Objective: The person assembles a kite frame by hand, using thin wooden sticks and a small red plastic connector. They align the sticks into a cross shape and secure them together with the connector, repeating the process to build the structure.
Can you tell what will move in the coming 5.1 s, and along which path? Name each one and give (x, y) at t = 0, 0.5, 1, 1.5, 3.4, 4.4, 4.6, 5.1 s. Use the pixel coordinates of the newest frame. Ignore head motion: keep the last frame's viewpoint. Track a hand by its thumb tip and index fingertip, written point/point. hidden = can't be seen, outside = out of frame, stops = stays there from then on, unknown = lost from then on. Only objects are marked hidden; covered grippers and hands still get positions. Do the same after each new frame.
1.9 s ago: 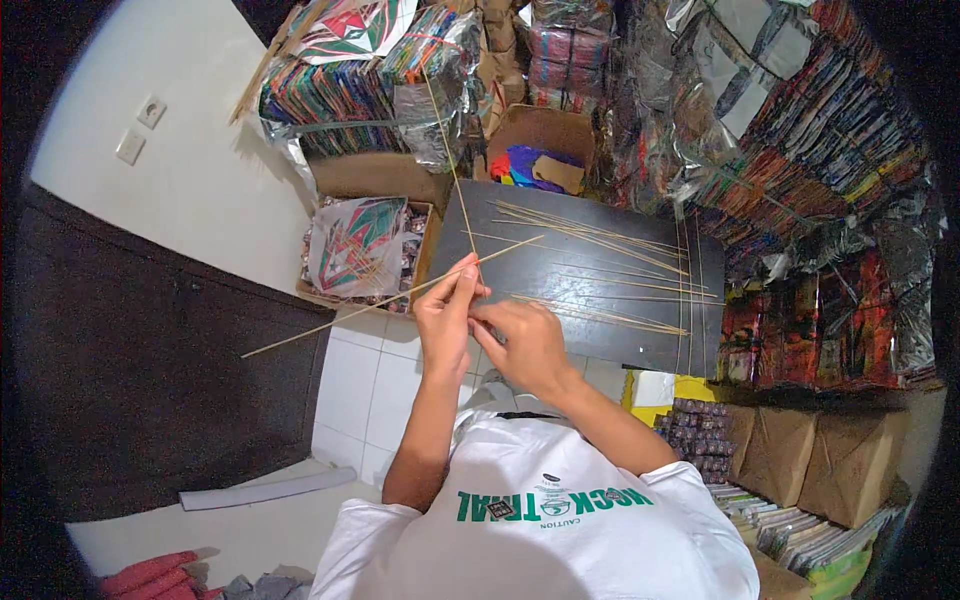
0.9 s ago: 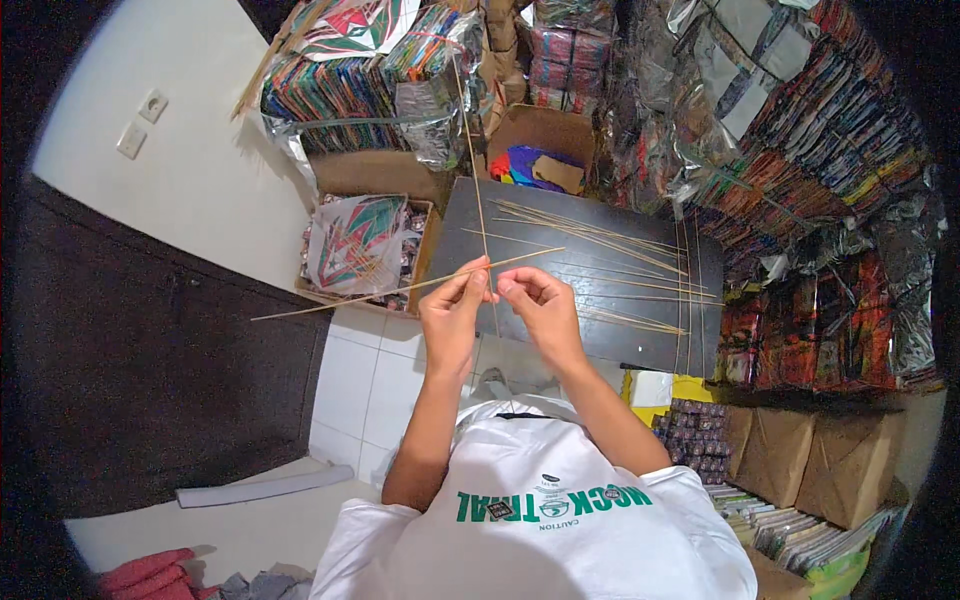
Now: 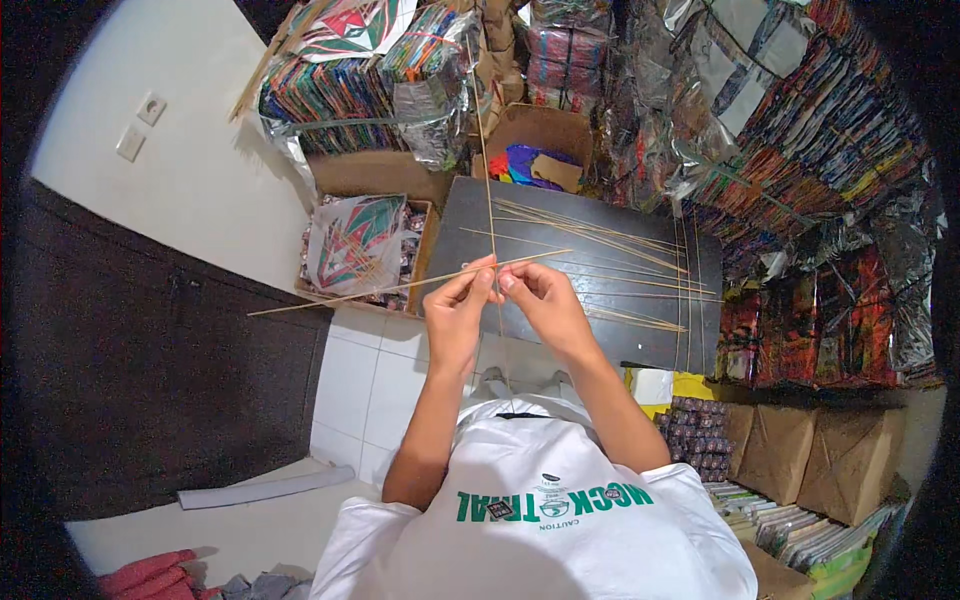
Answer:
right hand: (504, 278)/(494, 278) (503, 278)/(493, 275) (508, 278)/(501, 275) (509, 276)/(499, 283) (514, 269)/(505, 271) (509, 272)/(502, 273) (513, 269)/(505, 272) (532, 264)/(524, 266)

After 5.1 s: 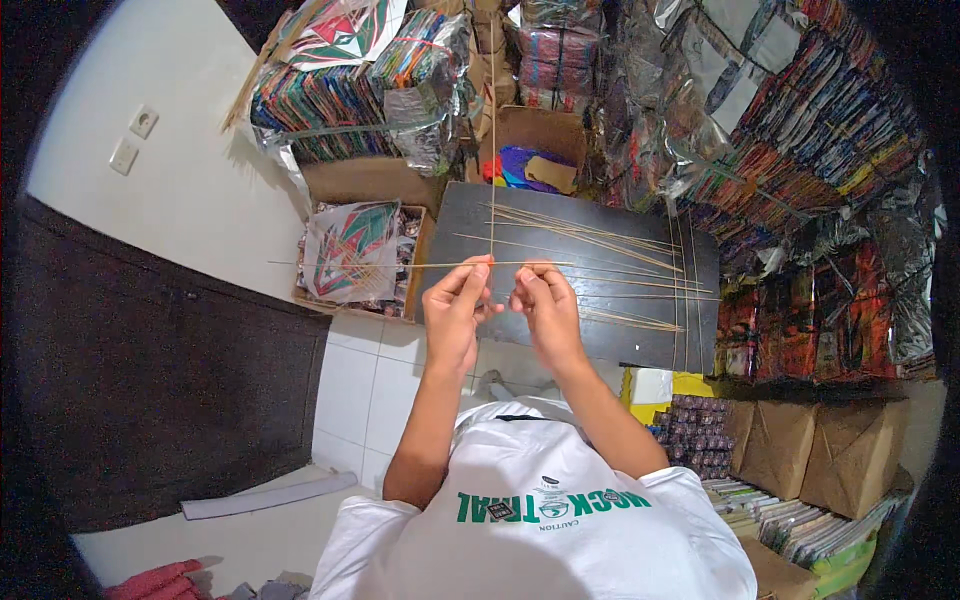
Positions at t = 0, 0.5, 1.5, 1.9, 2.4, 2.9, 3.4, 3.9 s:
crossed wooden stick kite frame: (492, 262) (487, 262) (519, 283) (520, 293) (498, 279) (521, 293) (522, 291) (518, 315)
left hand: (481, 269)/(491, 262) (478, 267)/(485, 261) (505, 286)/(506, 281) (505, 292)/(505, 288) (490, 283)/(497, 283) (508, 293)/(515, 291) (516, 295)/(513, 279) (470, 265)/(467, 246)
right hand: (524, 270)/(516, 273) (546, 263)/(536, 265) (522, 290)/(542, 293) (528, 293)/(549, 296) (520, 319)/(524, 315) (534, 303)/(534, 278) (532, 300)/(528, 292) (524, 321)/(517, 323)

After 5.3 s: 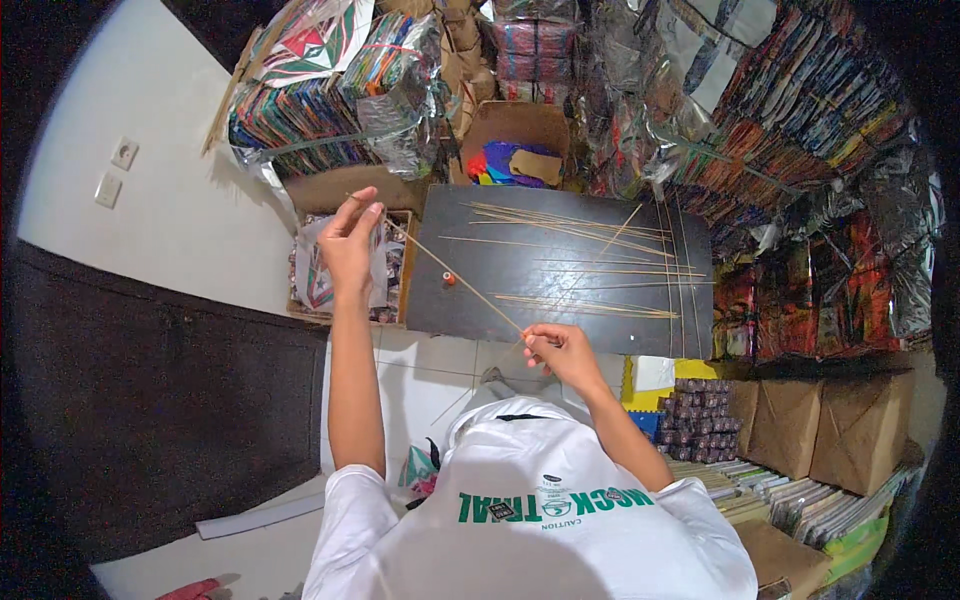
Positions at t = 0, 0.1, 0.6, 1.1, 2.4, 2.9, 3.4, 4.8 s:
left hand: (375, 206)/(363, 185) (376, 206)/(364, 184) (362, 200)/(356, 184) (354, 202)/(345, 188) (396, 203)/(391, 186) (382, 194)/(372, 173) (347, 207)/(327, 193) (373, 213)/(366, 192)

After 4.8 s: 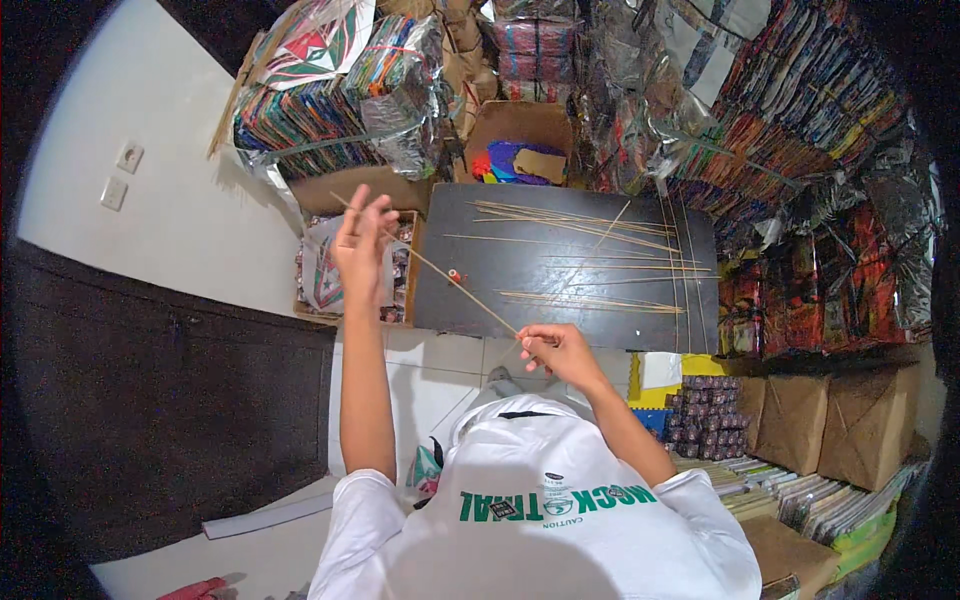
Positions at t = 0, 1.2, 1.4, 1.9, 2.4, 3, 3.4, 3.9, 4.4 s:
crossed wooden stick kite frame: (519, 333) (529, 309) (532, 305) (553, 300) (585, 289) (598, 282) (553, 302) (526, 297) (520, 296)
left hand: (377, 212)/(369, 191) (469, 288)/(485, 269) (440, 292)/(466, 275) (401, 281)/(422, 263) (389, 284)/(405, 268) (406, 311)/(420, 285) (519, 322)/(522, 281) (524, 307)/(530, 292) (516, 304)/(521, 290)
right hand: (526, 341)/(517, 339) (535, 318)/(530, 311) (539, 316)/(534, 305) (564, 307)/(557, 299) (594, 294)/(589, 288) (606, 287)/(599, 282) (566, 305)/(561, 297) (575, 289)/(572, 277) (536, 300)/(527, 303)

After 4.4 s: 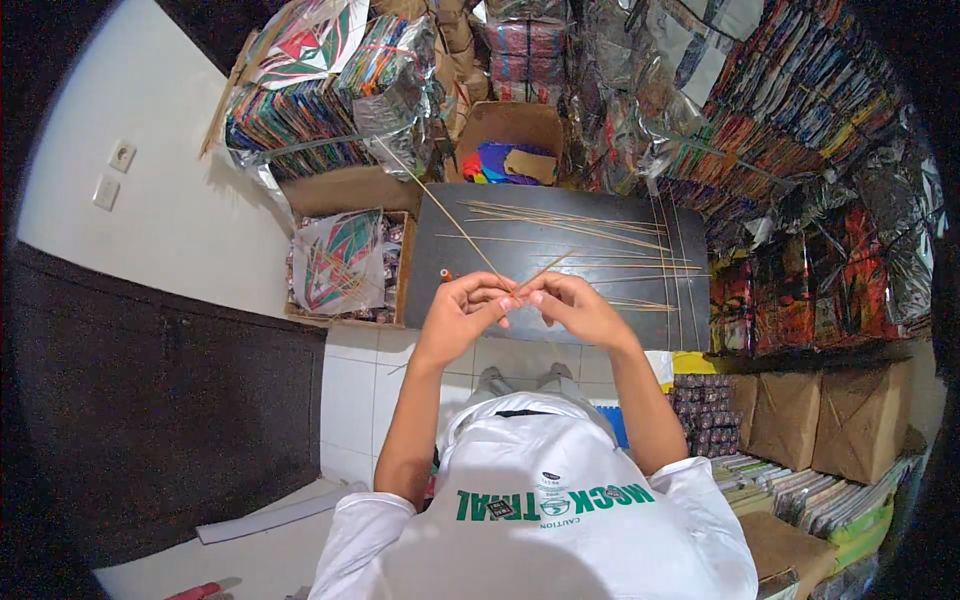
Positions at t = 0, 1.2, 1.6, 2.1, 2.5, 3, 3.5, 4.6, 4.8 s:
crossed wooden stick kite frame: (513, 294) (513, 307) (505, 297) (505, 294) (509, 296) (505, 303) (493, 298) (525, 296) (533, 299)
left hand: (509, 302)/(515, 289) (511, 314)/(510, 306) (498, 297)/(498, 288) (503, 296)/(502, 289) (507, 297)/(506, 291) (510, 304)/(511, 299) (507, 296)/(507, 299) (517, 302)/(494, 268) (528, 312)/(532, 292)
right hand: (529, 298)/(521, 301) (528, 300)/(558, 312) (561, 281)/(560, 300) (557, 278)/(552, 274) (573, 260)/(569, 253) (575, 255)/(570, 247) (582, 262)/(584, 255) (570, 239)/(563, 237) (547, 235)/(541, 234)

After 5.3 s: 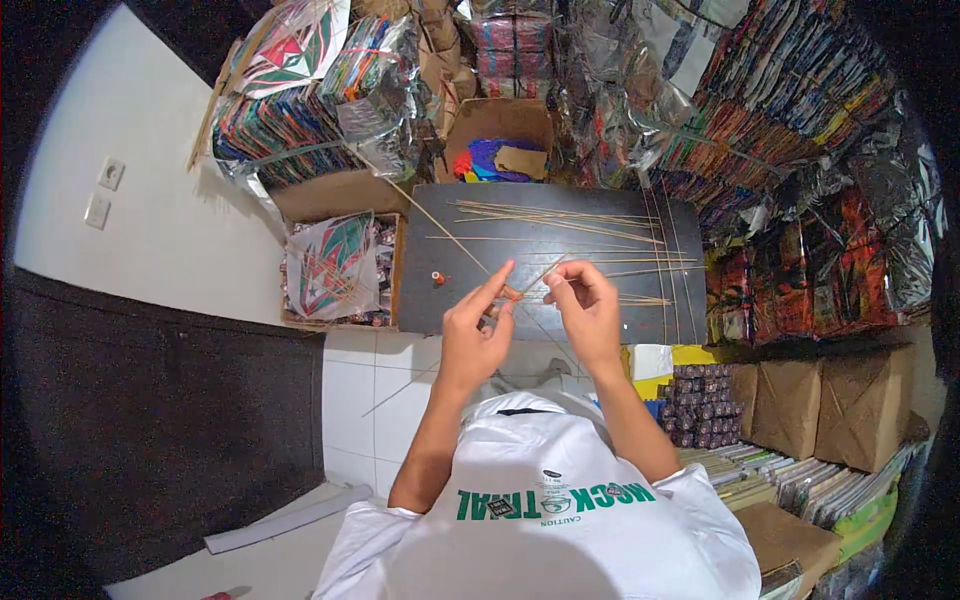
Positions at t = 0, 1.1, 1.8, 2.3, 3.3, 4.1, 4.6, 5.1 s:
left hand: (508, 309)/(510, 261) (516, 303)/(518, 293) (515, 301)/(514, 300) (514, 307)/(513, 288) (501, 309)/(513, 298) (510, 298)/(519, 271) (516, 304)/(527, 283) (517, 303)/(522, 292)
right hand: (552, 279)/(551, 277) (540, 298)/(544, 286) (525, 310)/(529, 294) (530, 302)/(533, 294) (544, 276)/(544, 276) (526, 295)/(520, 294) (527, 303)/(522, 301) (530, 297)/(528, 293)

